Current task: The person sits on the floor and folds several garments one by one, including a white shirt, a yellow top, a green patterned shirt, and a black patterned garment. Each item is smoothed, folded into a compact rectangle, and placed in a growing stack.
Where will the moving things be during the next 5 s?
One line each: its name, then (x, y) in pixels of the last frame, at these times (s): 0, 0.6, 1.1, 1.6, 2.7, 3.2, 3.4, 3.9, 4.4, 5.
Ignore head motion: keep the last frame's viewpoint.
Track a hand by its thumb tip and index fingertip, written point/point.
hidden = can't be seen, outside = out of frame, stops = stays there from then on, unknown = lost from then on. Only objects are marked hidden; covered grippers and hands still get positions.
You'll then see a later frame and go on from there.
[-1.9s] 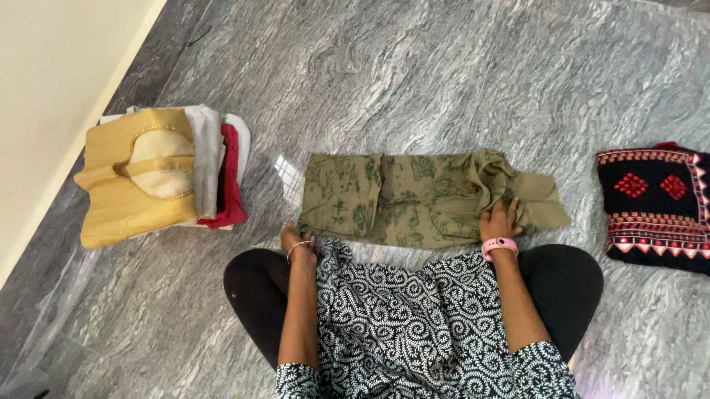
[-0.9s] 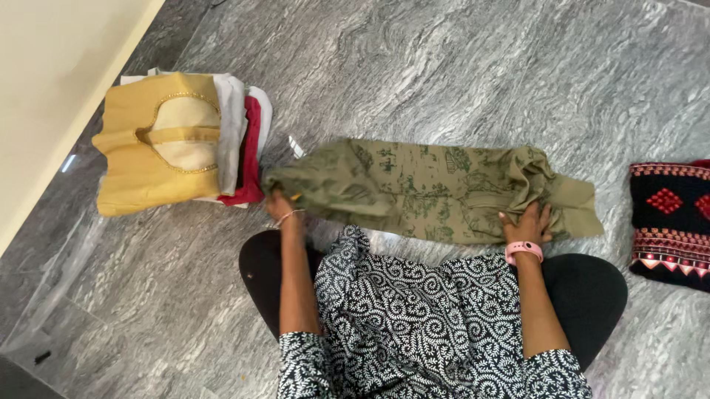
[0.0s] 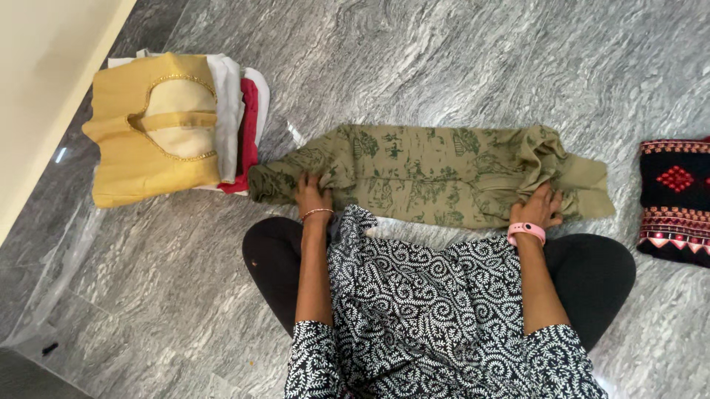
green patterned shirt: (433, 175) (437, 177) (438, 179) (432, 155) (425, 139) (419, 140) (422, 143) (426, 140) (427, 138) (420, 138)
left hand: (327, 190)/(318, 170) (286, 174)/(264, 178) (298, 176)/(289, 177) (258, 110)/(263, 100) (321, 188)/(302, 165) (325, 189)/(309, 165) (323, 185)/(308, 164) (314, 179)/(305, 166) (306, 175)/(301, 170) (320, 182)/(303, 171)
right hand: (522, 205)/(544, 184) (555, 199)/(584, 189) (497, 200)/(515, 178) (566, 103)/(595, 75) (513, 161)/(523, 131) (517, 162)/(526, 146) (524, 173)/(533, 158) (527, 213)/(551, 170) (520, 186)/(544, 160) (521, 193)/(514, 153)

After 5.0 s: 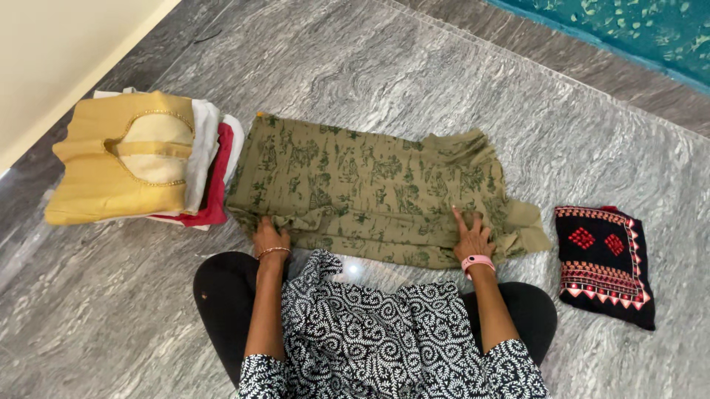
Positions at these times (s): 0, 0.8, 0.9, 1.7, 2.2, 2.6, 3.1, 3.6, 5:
green patterned shirt: (377, 194) (376, 194) (376, 195) (377, 198) (388, 209) (399, 214) (396, 202) stops
left hand: (283, 229)/(268, 217) (280, 224)/(261, 213) (280, 223)/(257, 211) (277, 223)/(252, 207) (229, 278)/(228, 262) (234, 261)/(240, 253) (250, 221)/(245, 220) (286, 233)/(259, 208) (297, 170)/(274, 154)
right hand: (463, 246)/(455, 212) (451, 236)/(467, 218) (452, 237)/(466, 223) (460, 236)/(464, 224) (516, 318)/(525, 296) (523, 317)/(520, 302) (478, 224)/(488, 209) (446, 243)/(466, 224) (479, 198)/(482, 188)

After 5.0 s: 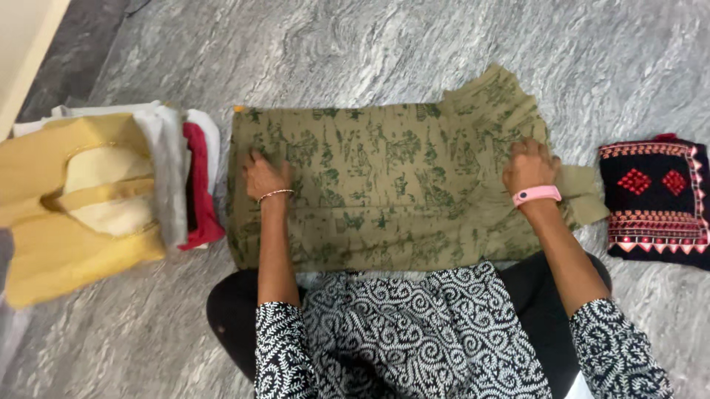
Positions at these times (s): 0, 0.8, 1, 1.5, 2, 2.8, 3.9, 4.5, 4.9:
green patterned shirt: (405, 186) (404, 178) (410, 178) (401, 220) (417, 208) (438, 206) (456, 213) (466, 216) (452, 211)
left hand: (288, 164)/(257, 151) (299, 153)/(284, 118) (302, 149)/(286, 125) (256, 188)/(258, 177) (274, 217)/(265, 198) (266, 213)/(255, 208) (316, 221)/(293, 181) (332, 219)/(317, 204) (326, 211)/(311, 206)
right hand: (513, 166)/(517, 152) (487, 135)/(482, 107) (487, 133)/(487, 110) (527, 194)/(527, 174) (501, 216)/(510, 191) (513, 218)/(509, 216) (483, 223)/(524, 195) (481, 222)/(520, 195) (478, 223)/(515, 191)

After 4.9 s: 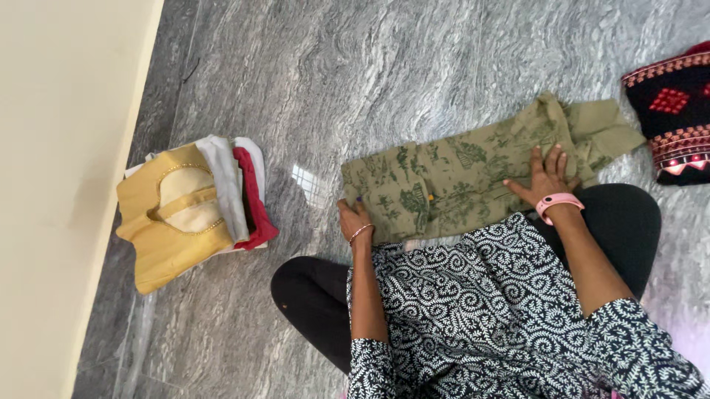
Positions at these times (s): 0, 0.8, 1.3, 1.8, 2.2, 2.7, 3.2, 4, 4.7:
green patterned shirt: (477, 177) (448, 174) (452, 176) (445, 174) (448, 178) (415, 188) (425, 189) (463, 167) (465, 169)
left hand: (358, 201)/(345, 200) (362, 206)/(336, 207) (418, 202)/(389, 177) (423, 213)/(400, 180) (424, 213)/(401, 180) (424, 217)/(404, 181) (378, 210)/(343, 204) (528, 174)/(511, 158) (423, 198)/(424, 183)
right hand: (506, 184)/(539, 145) (486, 184)/(505, 155) (549, 150)/(565, 154) (557, 148)/(558, 149) (557, 158)/(564, 136) (478, 207)/(448, 187) (455, 229)/(443, 193) (464, 228)/(457, 199) (520, 169)/(516, 173)

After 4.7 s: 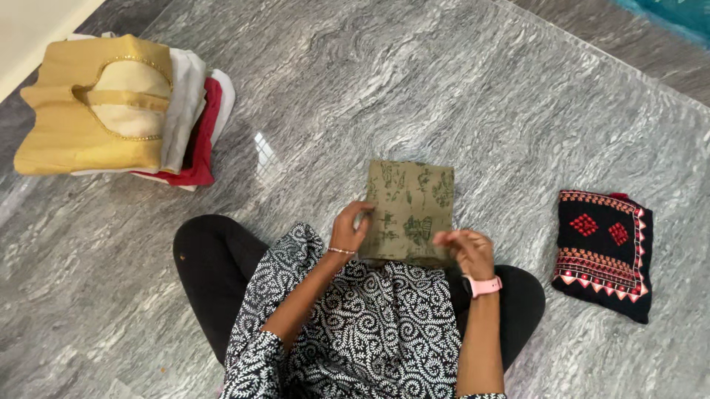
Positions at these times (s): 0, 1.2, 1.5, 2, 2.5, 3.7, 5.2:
green patterned shirt: (408, 211) (388, 206) (382, 208) (385, 213) (360, 225) (114, 82) (143, 51)
black garment with red embroidery: (603, 253) (603, 253) (603, 253) (603, 253) (603, 253) hidden (493, 199)
left hand: (362, 220)/(369, 206) (388, 256)/(374, 206) (392, 231)/(382, 201) (401, 203)/(377, 165) (340, 215)/(341, 218) (124, 112)/(32, 151) (329, 204)/(322, 181)
right hand: (452, 231)/(447, 233) (399, 216)/(421, 189) (397, 235)/(415, 203) (384, 259)/(408, 200) (412, 233)/(431, 212) (414, 244)/(431, 220) (462, 234)/(468, 208)

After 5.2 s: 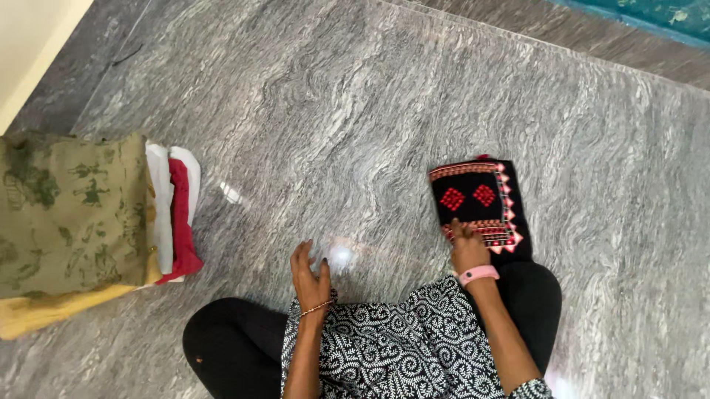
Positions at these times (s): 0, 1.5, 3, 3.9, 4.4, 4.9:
black garment with red embroidery: (479, 211) (416, 213) (369, 226) (365, 230) (352, 238) (381, 224)
left hand: (323, 262)/(309, 241) (433, 255)/(424, 221) (322, 261)/(327, 245) (361, 255)/(344, 233) (347, 263)/(326, 226) (291, 249)/(303, 241)
right hand: (459, 246)/(457, 219) (451, 229)/(445, 228) (433, 252)/(439, 232) (428, 252)/(436, 233) (402, 267)/(395, 234) (455, 240)/(439, 218)

